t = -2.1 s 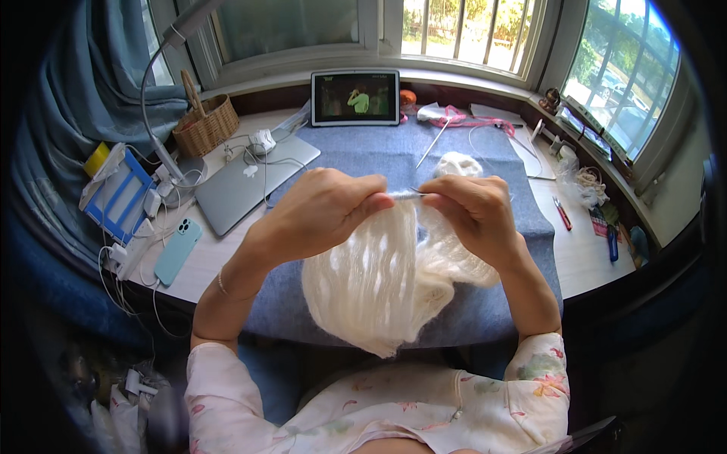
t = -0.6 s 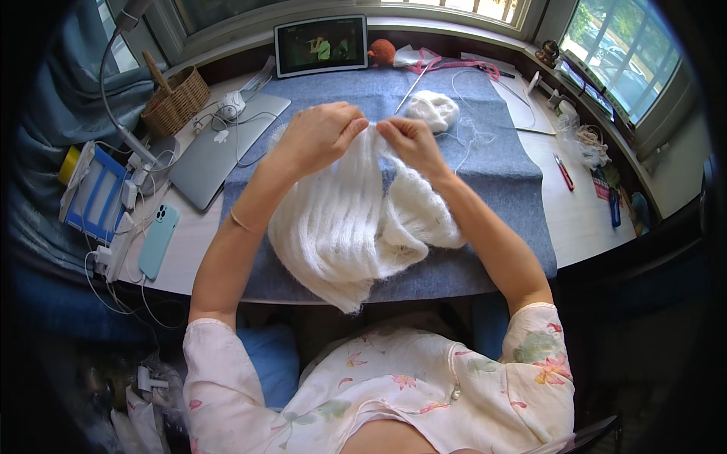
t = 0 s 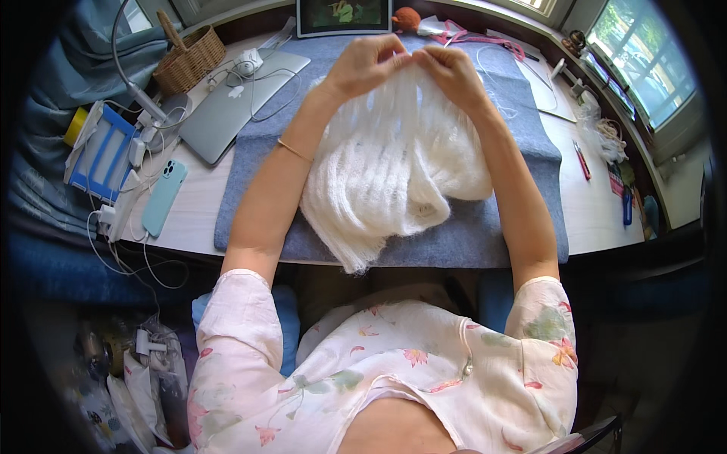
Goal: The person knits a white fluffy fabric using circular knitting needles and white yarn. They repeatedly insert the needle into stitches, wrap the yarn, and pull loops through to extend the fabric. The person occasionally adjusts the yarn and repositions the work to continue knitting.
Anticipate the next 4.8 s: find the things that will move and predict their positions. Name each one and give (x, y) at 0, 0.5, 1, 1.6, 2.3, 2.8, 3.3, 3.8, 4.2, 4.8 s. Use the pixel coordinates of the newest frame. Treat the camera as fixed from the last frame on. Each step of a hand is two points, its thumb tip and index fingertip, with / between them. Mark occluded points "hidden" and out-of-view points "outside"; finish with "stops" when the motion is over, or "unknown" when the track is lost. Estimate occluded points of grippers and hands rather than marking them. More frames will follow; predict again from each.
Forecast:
white fluffy knitted fabric: (389, 170) (387, 187) (394, 198) (401, 171) (418, 172) (401, 175) (431, 204) (417, 224) (414, 226) (418, 230)
circular knitting needles: (410, 54) (404, 93) (408, 107) (447, 55) (467, 76) (426, 63) (473, 78) (440, 136) (449, 140) (459, 145)
left hand: (411, 62)/(402, 62) (403, 99)/(394, 100) (405, 111)/(398, 112) (427, 69)/(426, 44) (444, 82)/(467, 66) (421, 53)/(431, 55) (449, 111)/(457, 79) (422, 149)/(427, 142) (425, 155)/(433, 151) (429, 157)/(436, 146)
right hand: (418, 59)/(417, 62) (411, 95)/(409, 97) (413, 107)/(416, 115) (456, 70)/(441, 57) (495, 104)/(504, 86) (449, 127)/(452, 101) (494, 132)/(513, 110) (458, 162)/(476, 158) (442, 159)/(471, 135) (438, 169)/(449, 98)

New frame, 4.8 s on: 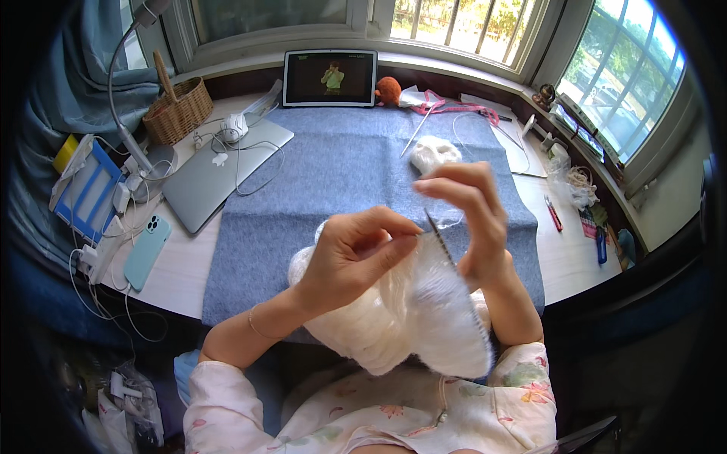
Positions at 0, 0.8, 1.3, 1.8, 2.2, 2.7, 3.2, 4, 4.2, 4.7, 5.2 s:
white fluffy knitted fabric: (400, 311) (401, 285) (397, 288) (397, 289) (391, 290) (395, 285) (396, 284) (390, 301) (397, 291) (394, 296) (394, 289)
circular knitting needles: (436, 232) (425, 216) (408, 230) (410, 233) (419, 241) (410, 228) (414, 231) (420, 245) (418, 237) (423, 247) (414, 237)
left hand: (409, 243)/(415, 232) (403, 241)/(410, 231) (388, 245)/(399, 233) (394, 251)/(404, 242) (402, 259)/(413, 248) (396, 253)/(404, 244) (394, 245)/(406, 233) (410, 262)/(420, 252) (401, 253)/(412, 244) (408, 261)/(417, 252) (395, 244)/(406, 234)
right hand: (417, 256)/(428, 190) (427, 246)/(442, 220) (427, 266)/(438, 241) (419, 264)/(431, 236) (416, 270)/(423, 226) (419, 265)/(427, 231) (426, 271)/(448, 240) (402, 271)/(404, 219) (423, 271)/(431, 232) (408, 262)/(412, 221) (423, 264)/(434, 244)

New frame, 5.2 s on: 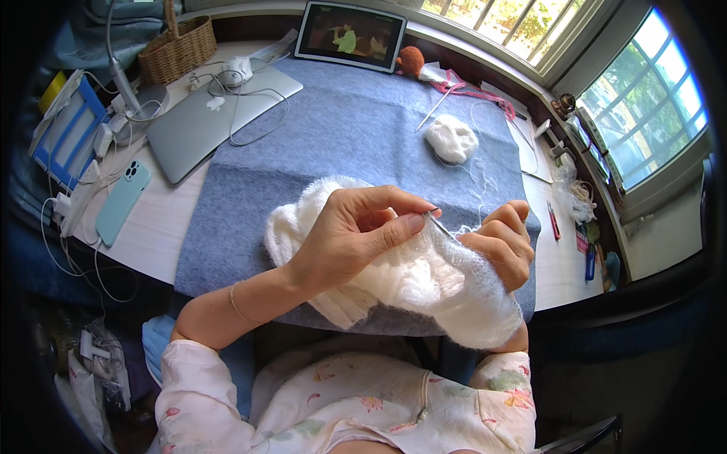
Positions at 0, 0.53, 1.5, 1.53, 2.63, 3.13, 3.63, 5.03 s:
circular knitting needles: (438, 222) (441, 222) (430, 214) (431, 214) (441, 213) (439, 220) (432, 208) (424, 228)
right hand: (442, 254)/(459, 234) (414, 240)/(428, 197) (438, 248)/(461, 233) (437, 248)/(459, 232) (445, 247)/(476, 227) (416, 260)/(447, 205) (430, 251)/(453, 220) (424, 259)/(445, 228)

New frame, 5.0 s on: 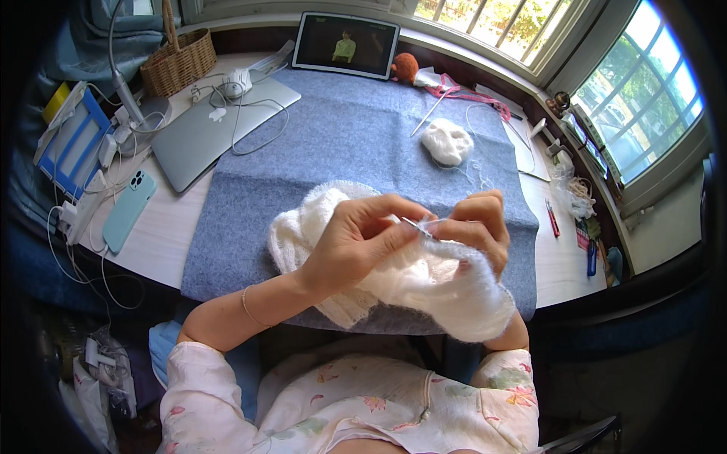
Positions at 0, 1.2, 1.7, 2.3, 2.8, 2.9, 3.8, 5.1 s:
white fluffy knitted fabric: (407, 278) (400, 273) (399, 273) (399, 271) (395, 287) (402, 281) (404, 272) (405, 274)
circular knitting needles: (418, 227) (438, 212) (432, 207) (426, 207) (437, 225) (441, 221) (436, 209) (421, 207)
left hand: (414, 231)/(427, 220) (410, 228)/(427, 210) (408, 225)/(424, 212) (406, 222)/(424, 209) (418, 247)/(432, 235) (415, 238)/(430, 226) (409, 224)/(423, 210) (409, 216)/(415, 214)
right hand: (419, 256)/(437, 226) (437, 250)/(458, 222) (471, 230)/(459, 217) (439, 249)/(452, 223) (403, 283)/(426, 200) (422, 270)/(451, 207) (465, 240)/(471, 226) (459, 270)/(448, 224)

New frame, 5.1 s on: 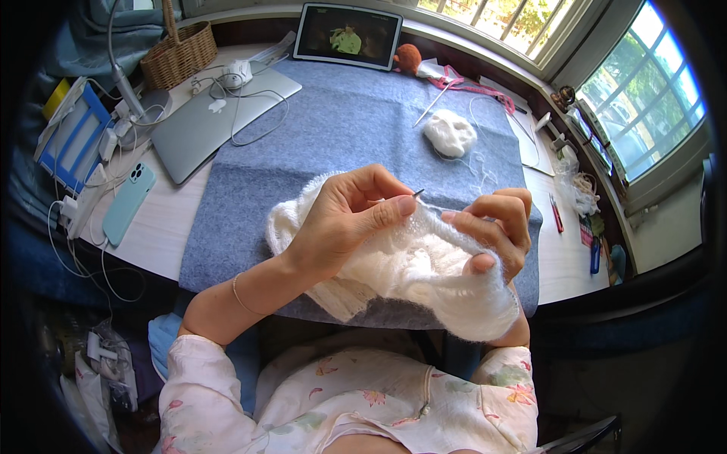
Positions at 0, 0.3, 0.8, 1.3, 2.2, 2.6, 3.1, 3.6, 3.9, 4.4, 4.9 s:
white fluffy knitted fabric: (403, 267) (398, 277) (401, 266) (398, 271) (400, 270) (394, 264) (391, 279) (400, 271) (399, 265) (393, 278) (401, 267)
circular knitting needles: (420, 197) (442, 221) (444, 201) (429, 200) (447, 203) (426, 194) (441, 211) (418, 214) (425, 199) (440, 212) (421, 213)
left hand: (408, 207)/(415, 205) (423, 238)/(435, 228) (410, 219)/(427, 203) (411, 219)/(423, 207) (419, 227)/(434, 213) (406, 204)/(422, 190) (422, 230)/(430, 219) (417, 226)/(428, 218) (407, 205)/(418, 192) (419, 232)/(426, 223) (416, 222)/(428, 209)
right hand: (459, 264)/(449, 216) (423, 297)/(430, 203) (463, 233)/(468, 220) (432, 230)/(451, 216) (443, 235)/(469, 217) (443, 231)/(465, 220) (406, 267)/(435, 189) (422, 250)/(442, 220) (441, 240)/(464, 222) (403, 281)/(431, 187) (420, 250)/(443, 219)

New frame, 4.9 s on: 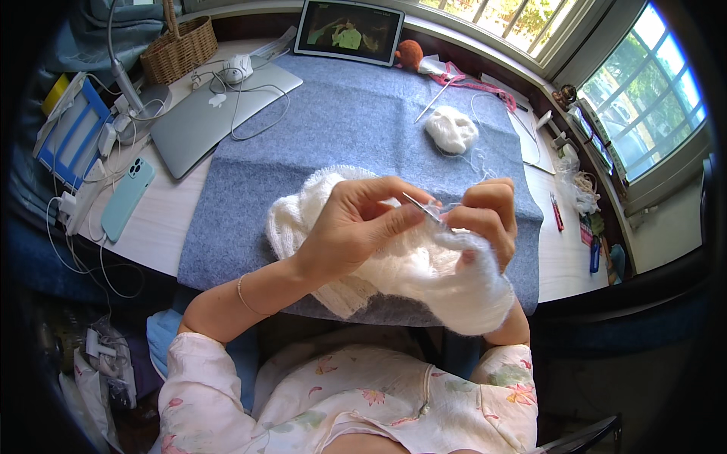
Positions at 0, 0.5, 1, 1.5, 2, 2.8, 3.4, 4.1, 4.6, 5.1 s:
white fluffy knitted fabric: (403, 263) (400, 257) (400, 262) (405, 262) (394, 271) (391, 286) (404, 262) (397, 262) (396, 258) (392, 270)
circular knitting needles: (424, 209) (425, 189) (431, 192) (445, 196) (435, 222) (454, 226) (452, 197) (442, 189) (430, 187) (441, 208)
left hand: (418, 218)/(431, 205) (405, 199)/(413, 186) (412, 206)/(420, 193) (421, 217)/(436, 199) (421, 226)/(428, 217) (434, 248)/(440, 236) (411, 209)/(431, 194) (410, 207)/(429, 188) (406, 199)/(427, 182) (417, 228)/(429, 213)
right hand: (422, 246)/(445, 214) (437, 234)/(462, 216) (426, 237)/(453, 200) (473, 240)/(463, 214) (433, 247)/(446, 219) (408, 290)/(430, 191) (495, 239)/(473, 203) (493, 262)/(470, 208) (484, 261)/(459, 210) (410, 269)/(451, 181)

